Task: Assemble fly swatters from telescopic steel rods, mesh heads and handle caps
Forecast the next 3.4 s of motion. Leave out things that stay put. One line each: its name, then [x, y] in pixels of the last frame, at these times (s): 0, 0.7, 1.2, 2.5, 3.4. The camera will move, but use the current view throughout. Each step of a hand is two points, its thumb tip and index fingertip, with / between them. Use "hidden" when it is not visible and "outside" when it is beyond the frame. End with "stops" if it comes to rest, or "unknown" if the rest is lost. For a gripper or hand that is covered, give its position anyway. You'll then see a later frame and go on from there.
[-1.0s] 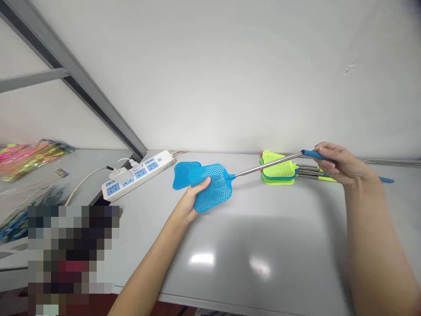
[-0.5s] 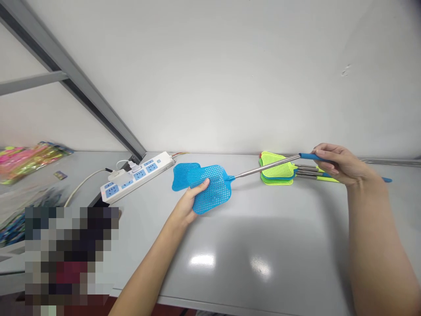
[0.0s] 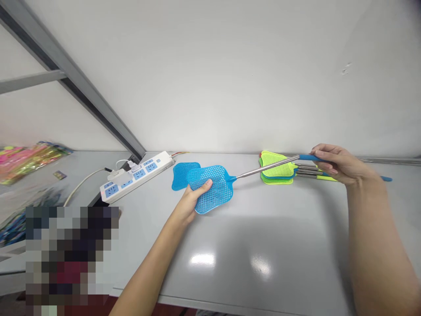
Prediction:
blue fly swatter with steel shaft and blue grip: [220, 187] [224, 193] [225, 194] [227, 187] [226, 188]
left hand: [211, 182]/[212, 172] [219, 186]/[219, 180] [220, 187]/[219, 180] [218, 183]/[223, 180] [220, 185]/[220, 182]
right hand: [314, 152]/[313, 155] [278, 170]/[285, 176] [272, 171]/[279, 177] [294, 163]/[288, 159] [281, 172]/[289, 181]

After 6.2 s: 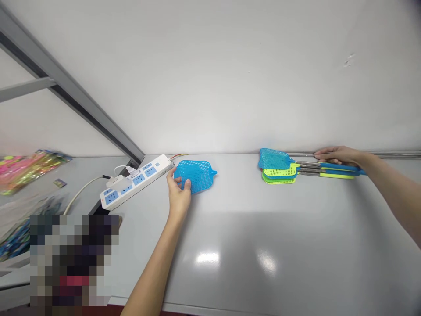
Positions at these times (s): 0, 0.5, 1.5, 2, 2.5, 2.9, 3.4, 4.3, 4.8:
blue fly swatter with steel shaft and blue grip: [279, 160] [279, 160] [279, 160] [279, 160] [298, 204] [294, 206] [288, 173] [287, 180] [287, 180]
blue mesh swatter head: [196, 176] [190, 177] [188, 176] stops
telescopic steel rod: hidden [349, 155] [358, 129] [353, 143] [354, 179] [354, 211] [352, 238] [336, 213] [307, 217]
left hand: [189, 181]/[175, 168] [182, 182]/[172, 171] [188, 181]/[172, 174] [309, 269]/[306, 232] [305, 231]/[277, 181] [293, 214]/[284, 194] [281, 162]/[282, 160] [279, 198]/[272, 186] [236, 204]/[233, 207]
right hand: [318, 157]/[315, 156] [322, 158]/[323, 156] [354, 131]/[345, 128] [352, 150]/[342, 141] unknown

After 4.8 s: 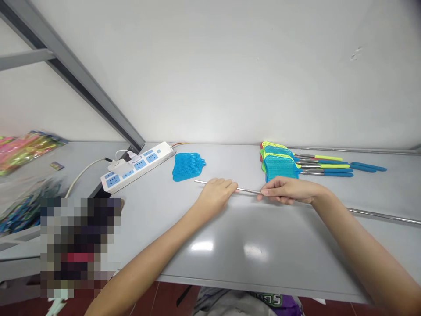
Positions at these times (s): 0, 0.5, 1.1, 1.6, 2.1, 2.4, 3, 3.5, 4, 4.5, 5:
telescopic steel rod: [303, 201] [300, 210] [299, 210] [294, 168] [294, 201] [305, 193] [308, 201] [314, 211] [317, 216] [311, 206] [311, 199]
left hand: [236, 190]/[233, 193] [233, 209]/[235, 213] [239, 206]/[235, 211] [221, 185]/[221, 190] [234, 198]/[230, 200] [230, 193]/[226, 196] [231, 200]/[228, 208] [237, 208]/[232, 214] [242, 210]/[239, 216] [229, 193]/[226, 200] [225, 192]/[226, 199]
right hand: [265, 193]/[260, 201] [257, 208]/[258, 218] [255, 200]/[253, 208] [262, 191]/[251, 189] [253, 190]/[252, 208] [261, 185]/[269, 204] [263, 194]/[272, 210] [254, 201]/[262, 218] [250, 203]/[259, 220] [260, 193]/[267, 211] [266, 188]/[271, 207]

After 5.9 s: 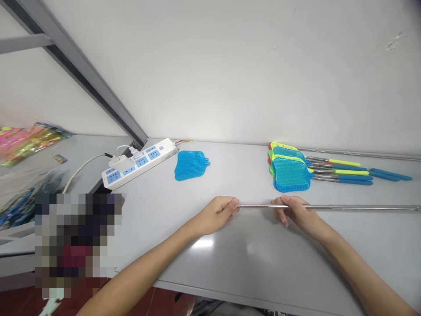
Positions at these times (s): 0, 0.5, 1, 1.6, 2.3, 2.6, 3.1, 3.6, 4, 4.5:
telescopic steel rod: [321, 207] [323, 213] [325, 220] [329, 219] [329, 201] [330, 197] [328, 206] [328, 208] [328, 209] [332, 199]
left hand: [239, 201]/[229, 217] [241, 201]/[231, 217] [247, 207]/[238, 224] [247, 210]/[244, 223] [224, 190]/[226, 199] [224, 188]/[220, 196] [222, 190]/[216, 201] [230, 198]/[220, 210] [233, 200]/[223, 212] [234, 197]/[224, 209]
right hand: [281, 196]/[285, 222] [280, 198]/[282, 225] [271, 204]/[274, 232] [267, 204]/[270, 229] [291, 185]/[295, 211] [294, 181]/[301, 206] [287, 189]/[296, 213] [284, 193]/[293, 217] [283, 194]/[292, 218] [293, 186]/[303, 208]

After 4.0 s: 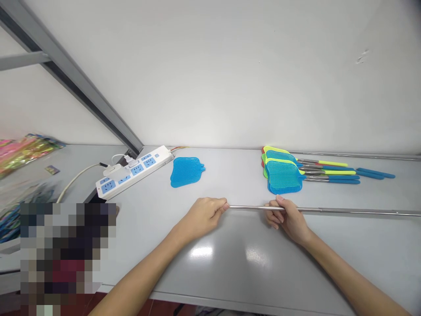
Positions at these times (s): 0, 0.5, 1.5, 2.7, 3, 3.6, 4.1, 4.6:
telescopic steel rod: [317, 209] [320, 199] [321, 203] [325, 208] [323, 209] [325, 203] [326, 203] [326, 207]
left hand: [228, 205]/[219, 217] [229, 202]/[219, 214] [227, 202]/[219, 213] [238, 213]/[228, 224] [236, 208]/[231, 217] [234, 206]/[229, 217] [237, 212]/[230, 224] [241, 214]/[233, 226]
right hand: [276, 196]/[285, 220] [284, 188]/[295, 210] [281, 192]/[289, 219] [269, 200]/[274, 225] [267, 199]/[274, 222] [270, 195]/[279, 217] [271, 198]/[279, 222] [268, 201]/[269, 227]

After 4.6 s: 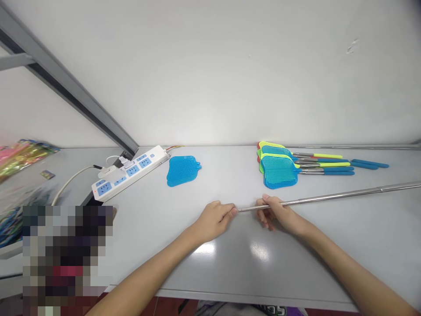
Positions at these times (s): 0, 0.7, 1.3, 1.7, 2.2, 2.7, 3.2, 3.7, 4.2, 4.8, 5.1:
telescopic steel rod: [319, 198] [322, 184] [317, 188] [310, 193] [296, 195] [297, 202] [298, 198] [301, 194] [301, 200] [300, 204] [301, 191]
left hand: [237, 210]/[230, 222] [236, 207]/[231, 219] [235, 208]/[230, 219] [236, 210]/[231, 218] [238, 210]/[233, 219] [238, 209]/[232, 220] [238, 209]/[233, 218] [235, 204]/[236, 209] [236, 207]/[230, 219] [236, 209]/[233, 220] [241, 213]/[238, 223]
right hand: [263, 195]/[264, 221] [272, 183]/[287, 202] [271, 185]/[278, 208] [271, 186]/[277, 210] [271, 188]/[277, 210] [265, 194]/[276, 214] [266, 192]/[275, 213] [272, 186]/[285, 206] [272, 189]/[282, 211] [270, 192]/[278, 215] [271, 187]/[280, 209]

